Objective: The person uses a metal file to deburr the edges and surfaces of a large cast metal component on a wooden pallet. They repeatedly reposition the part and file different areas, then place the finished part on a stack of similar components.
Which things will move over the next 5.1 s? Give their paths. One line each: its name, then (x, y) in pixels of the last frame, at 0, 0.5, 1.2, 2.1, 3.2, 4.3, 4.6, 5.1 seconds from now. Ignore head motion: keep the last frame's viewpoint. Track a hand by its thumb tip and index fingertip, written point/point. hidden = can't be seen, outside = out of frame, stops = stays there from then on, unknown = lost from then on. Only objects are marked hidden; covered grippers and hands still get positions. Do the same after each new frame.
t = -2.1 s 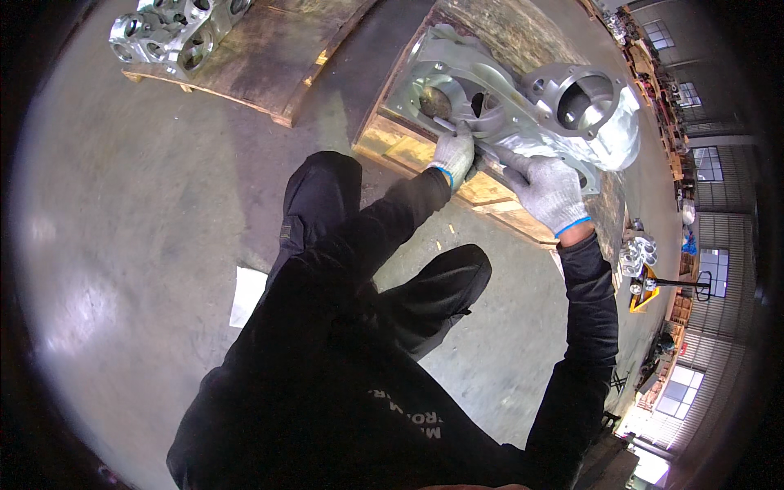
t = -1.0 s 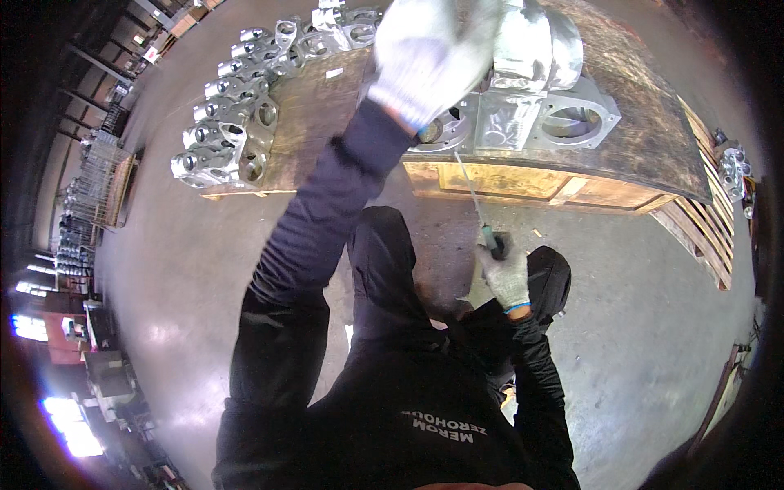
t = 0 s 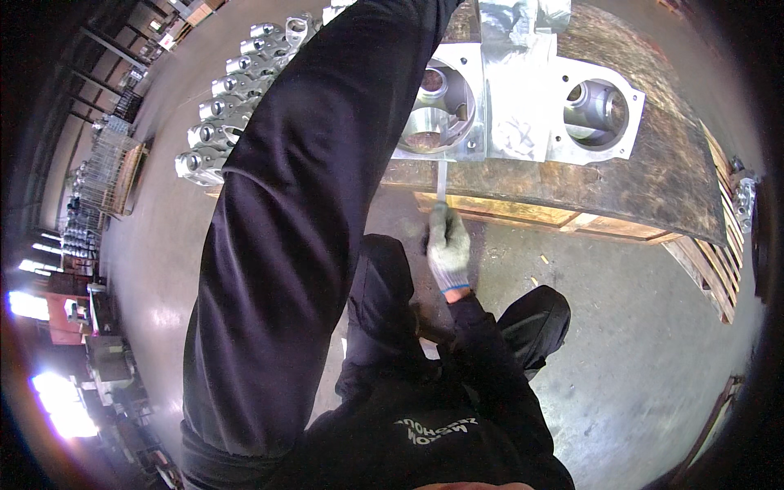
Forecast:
large silver cast metal housing: (517, 86) (520, 83) (521, 83) (509, 85) (474, 77) (451, 88) (419, 113) (413, 135)
metal file with green-black handle: (441, 196) (431, 167) (441, 157) (441, 202) (619, 203) (585, 221) (551, 255) (549, 227)
left hand: outside outside outside outside outside (323, 24)/(334, 11) (277, 108)/(296, 100) (294, 185)/(306, 174)
right hand: (434, 217)/(435, 218) (429, 175)/(413, 188) (443, 169)/(435, 177) (452, 225)/(446, 234) (555, 202)/(577, 205) (568, 264)/(581, 239) (531, 305)/(552, 274) (531, 291)/(548, 260)

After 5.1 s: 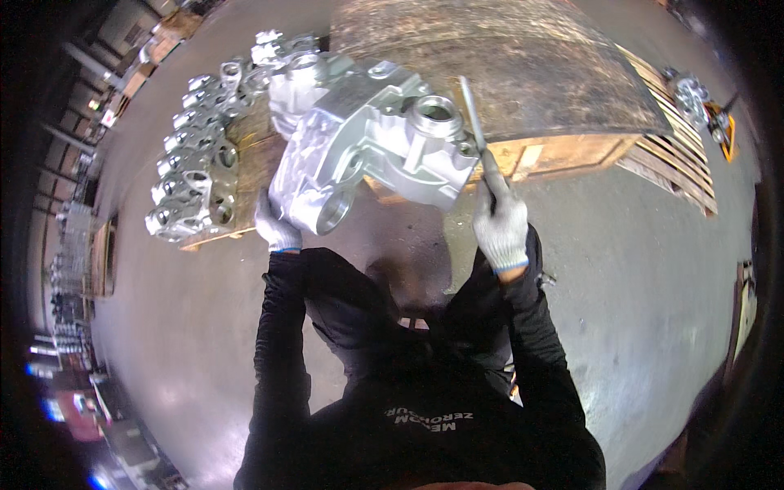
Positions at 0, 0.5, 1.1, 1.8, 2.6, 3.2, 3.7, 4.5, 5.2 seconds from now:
large silver cast metal housing: (355, 132) (359, 137) (351, 138) (342, 142) (336, 149) (339, 150) (338, 145) (362, 135) (371, 132)
metal file with green-black handle: (479, 137) (479, 169) (482, 138) (482, 158) (506, 180) (504, 180) (482, 181) (512, 195) (504, 132)
left hand: (260, 191)/(269, 181) (264, 200)/(274, 187) (256, 201)/(267, 189) (254, 203)/(266, 190) (252, 210)/(259, 196) (250, 212)/(260, 198) (253, 204)/(265, 189) (265, 201)/(276, 190) (281, 192)/(289, 192)
right hand: (488, 197)/(490, 164) (483, 213)/(485, 181) (491, 207)/(494, 175) (493, 205)/(487, 184) (523, 211)/(516, 188) (531, 225)/(523, 198) (491, 208)/(483, 198) (547, 249)/(538, 219) (535, 128)/(534, 127)

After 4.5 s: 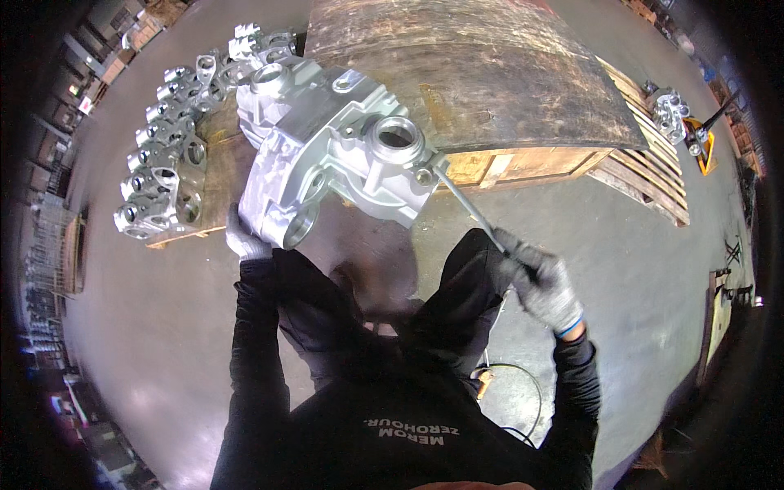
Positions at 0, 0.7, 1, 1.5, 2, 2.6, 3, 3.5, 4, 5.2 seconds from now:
large silver cast metal housing: (328, 141) (337, 140) (334, 137) (336, 136) (340, 136) (331, 142) (332, 139) (328, 139) (322, 143) (308, 153)
metal file with green-black handle: (474, 214) (468, 159) (388, 102) (394, 107) (294, 59) (292, 73) (263, 47) (275, 49) (275, 47) (234, 80)
left hand: (230, 207)/(240, 195) (245, 198)/(254, 198) (249, 195)/(260, 202) (253, 197)/(263, 199) (259, 197)/(266, 198) (255, 197)/(266, 203) (255, 196)/(270, 204) (263, 202)/(273, 219) (267, 202)/(277, 225) (263, 192)/(281, 213)
right hand: (506, 269)/(499, 239) (499, 162)/(500, 154) (409, 101)/(414, 89) (421, 103)/(432, 99) (328, 46)/(313, 39) (309, 49)/(326, 45) (293, 25)/(289, 16) (277, 25)/(285, 29) (277, 29)/(284, 36) (232, 84)/(242, 68)

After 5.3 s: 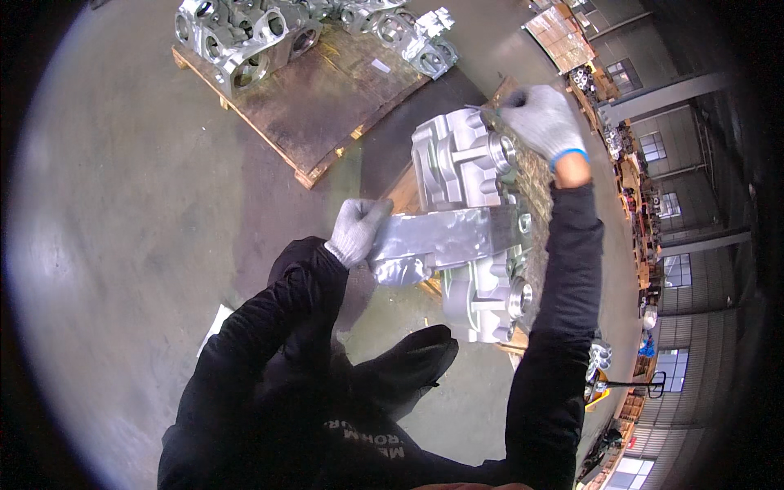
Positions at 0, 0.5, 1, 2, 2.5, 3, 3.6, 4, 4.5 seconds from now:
metal file with green-black handle: (492, 108) (459, 108) (441, 114) (411, 131) (535, 141) (525, 134) (509, 177) (518, 173) (531, 188)
left hand: (389, 202)/(380, 233) (393, 197)/(381, 230) (395, 200)/(383, 232) (394, 203)/(388, 233) (367, 193)/(360, 220) (353, 197)/(345, 204) (368, 198)/(360, 220) (362, 198)/(357, 203) (362, 193)/(357, 203)
right hand: (487, 120)/(501, 114) (470, 118)/(471, 113) (459, 120)/(460, 117) (419, 133)/(425, 132) (559, 140)/(557, 142) (535, 139)/(536, 142) (541, 155)/(542, 161) (540, 170)/(543, 173) (551, 174)/(556, 175)

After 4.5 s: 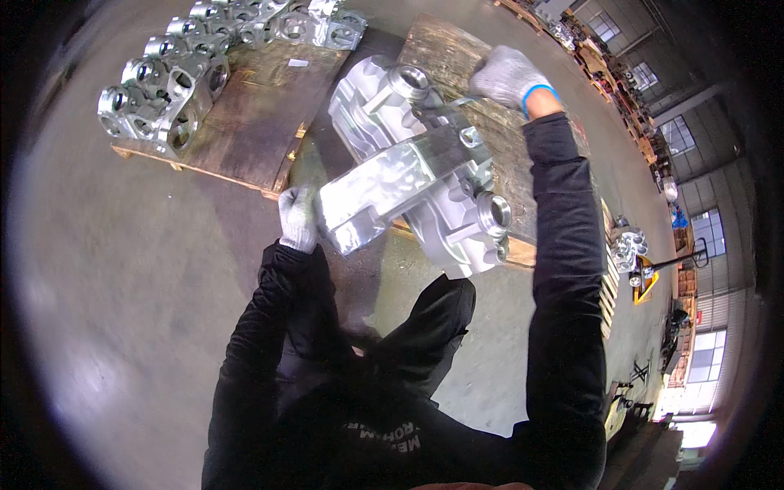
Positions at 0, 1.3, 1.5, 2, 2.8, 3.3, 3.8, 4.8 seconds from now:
large silver cast metal housing: (410, 168) (411, 165) (410, 164) (409, 165) (397, 163) (391, 162) (381, 160) (382, 159)
metal file with green-black handle: (463, 102) (481, 125) (482, 131) (500, 160) (512, 182) (518, 210) (514, 213) (508, 225)
left hand: (308, 182)/(309, 194) (299, 169)/(299, 183) (304, 168)/(300, 181) (302, 169)/(300, 185) (288, 175)/(297, 180) (280, 172)/(294, 169) (279, 171)/(297, 167) (275, 170)/(292, 163)
right hand: (474, 79)/(483, 77) (489, 127)/(498, 123) (498, 129)/(504, 124) (514, 162)/(516, 159) (526, 195)/(525, 194) (522, 217)/(517, 215) (515, 219)/(511, 217) (520, 228)/(505, 230)

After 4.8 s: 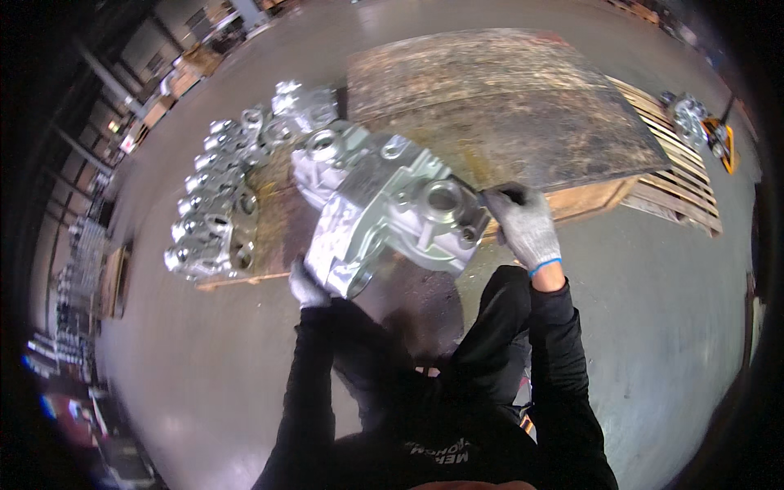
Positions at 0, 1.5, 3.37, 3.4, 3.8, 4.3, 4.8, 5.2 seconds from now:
large silver cast metal housing: (374, 202) (414, 139) (450, 192) (450, 188) (440, 136) (432, 139) (437, 146) (440, 149)
metal file with green-black handle: (480, 196) (577, 220) (605, 167) (605, 164) (548, 83) (536, 86) (536, 90) (544, 96)
left hand: (296, 256)/(306, 245) (398, 45)/(385, 42) (324, 204)/(330, 194) (324, 201)/(331, 192) (329, 148)/(329, 161) (361, 139)/(356, 141) (382, 157)/(369, 175) (379, 156)/(363, 168)
right hand: (490, 192)/(486, 201) (547, 238)/(545, 237) (566, 186)/(567, 191) (567, 183)/(568, 189) (536, 110)/(549, 115) (519, 103)/(525, 112) (520, 117)/(529, 119) (532, 120)/(535, 125)

